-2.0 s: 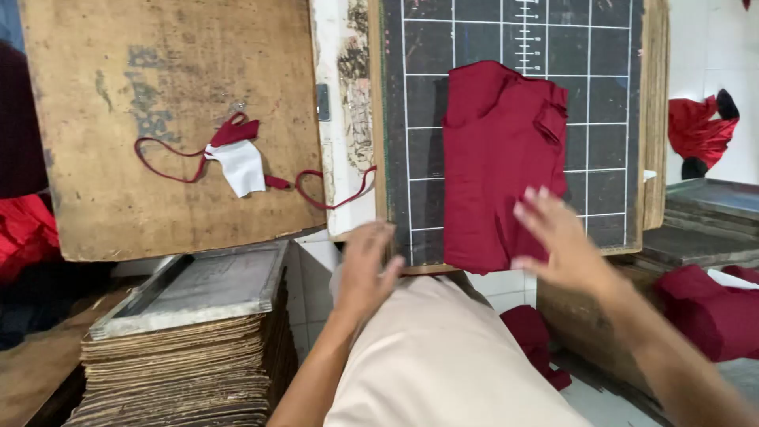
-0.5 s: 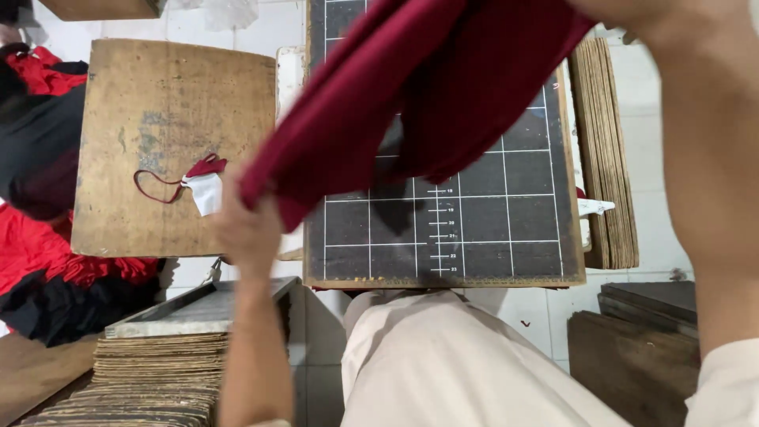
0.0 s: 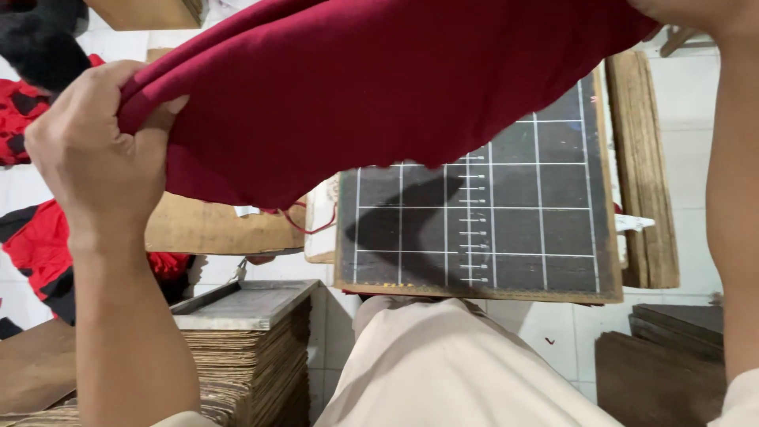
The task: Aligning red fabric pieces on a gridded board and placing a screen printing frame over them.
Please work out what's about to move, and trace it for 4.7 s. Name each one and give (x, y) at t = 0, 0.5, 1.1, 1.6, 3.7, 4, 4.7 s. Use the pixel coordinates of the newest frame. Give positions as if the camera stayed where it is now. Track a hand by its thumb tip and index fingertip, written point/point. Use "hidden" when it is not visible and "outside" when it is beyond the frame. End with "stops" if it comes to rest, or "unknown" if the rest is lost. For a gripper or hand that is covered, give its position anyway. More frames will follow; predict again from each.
stack of dark red fabric pieces: (368, 89) (188, 116) (182, 172) (231, 179) hidden (196, 119) (225, 162)
left hand: (171, 85)/(143, 77) outside (33, 121)/(9, 106) (210, 230)/(198, 200) unknown

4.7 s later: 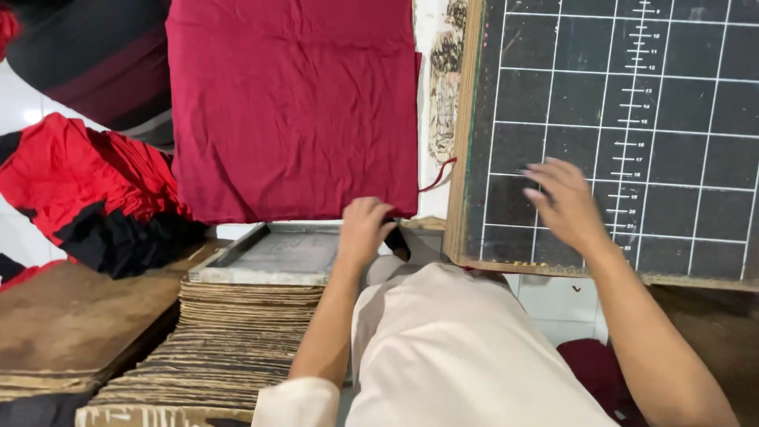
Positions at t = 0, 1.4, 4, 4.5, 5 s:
left hand: (387, 225)/(384, 207) (408, 218)/(405, 205) unknown
right hand: (526, 196)/(523, 179) (507, 218)/(511, 217) unknown

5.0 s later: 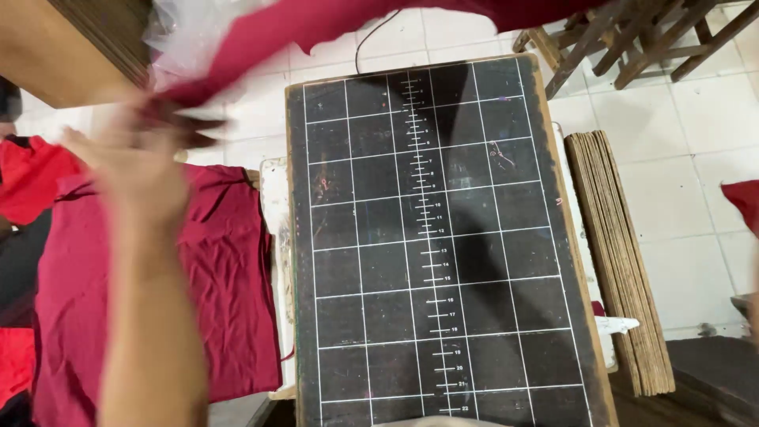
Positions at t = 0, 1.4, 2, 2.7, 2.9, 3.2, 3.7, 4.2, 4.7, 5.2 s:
dark red shirt panel: (344, 18) (431, 205) (433, 219) (435, 239) (435, 241) (435, 242) (427, 244) (443, 271) (437, 262) (438, 252)
left hand: (172, 107)/(176, 96) (318, 323)/(321, 330) (321, 346)/(321, 359) (323, 373)/(322, 391) (323, 375)/(321, 393) (322, 376)/(321, 390) (316, 393)/(314, 393) outside/(430, 410) (438, 426)/(429, 419) (438, 407)/(434, 368)

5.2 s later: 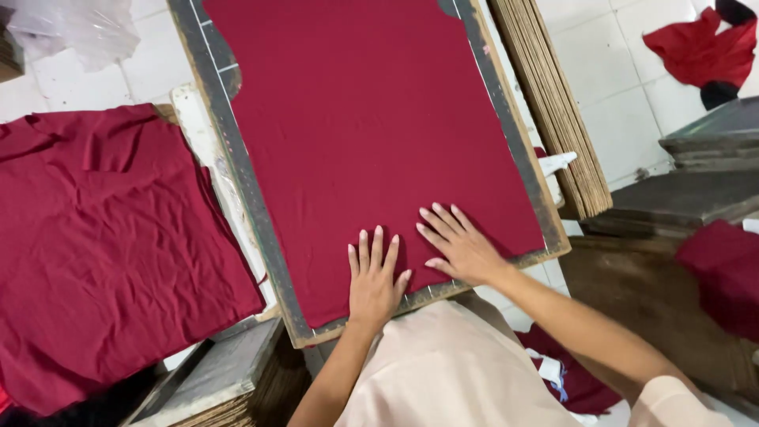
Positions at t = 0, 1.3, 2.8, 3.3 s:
left hand: (409, 272)/(398, 238) (317, 164)/(277, 147) (370, 278)/(324, 294) (333, 280)/(289, 313)
right hand: (427, 255)/(422, 223) (346, 154)/(322, 122) (601, 175)/(586, 177) (622, 178)/(605, 180)

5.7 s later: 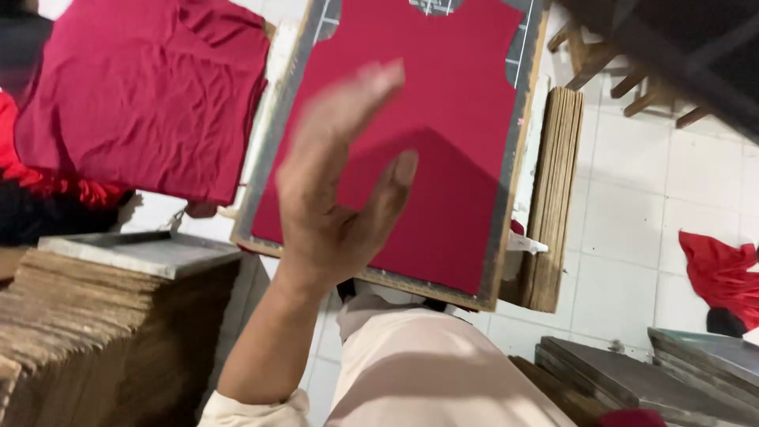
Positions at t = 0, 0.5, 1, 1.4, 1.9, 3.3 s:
black gridded board: hidden (523, 237) (507, 173) (453, 134) (418, 133) (403, 148)
left hand: (413, 153)/(396, 91) (362, 180)/(354, 185) (346, 194)/(342, 212) (274, 182)/(267, 206) (264, 185)/(261, 180) (255, 255)/(237, 203)

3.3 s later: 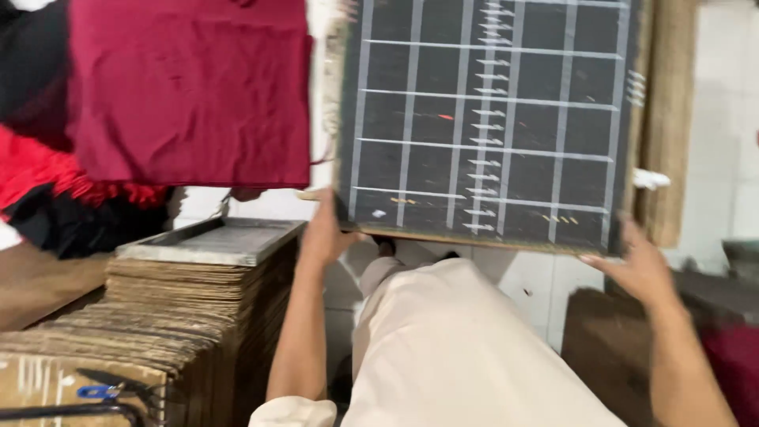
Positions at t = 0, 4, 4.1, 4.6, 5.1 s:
dark red shirt panel: hidden outside outside outside (504, 13)
left hand: (362, 240)/(331, 188) outside outside (369, 30)/(365, 55) (363, 123)/(358, 146)
right hand: (585, 256)/(623, 213) outside outside (643, 40)/(627, 62) (628, 139)/(616, 163)

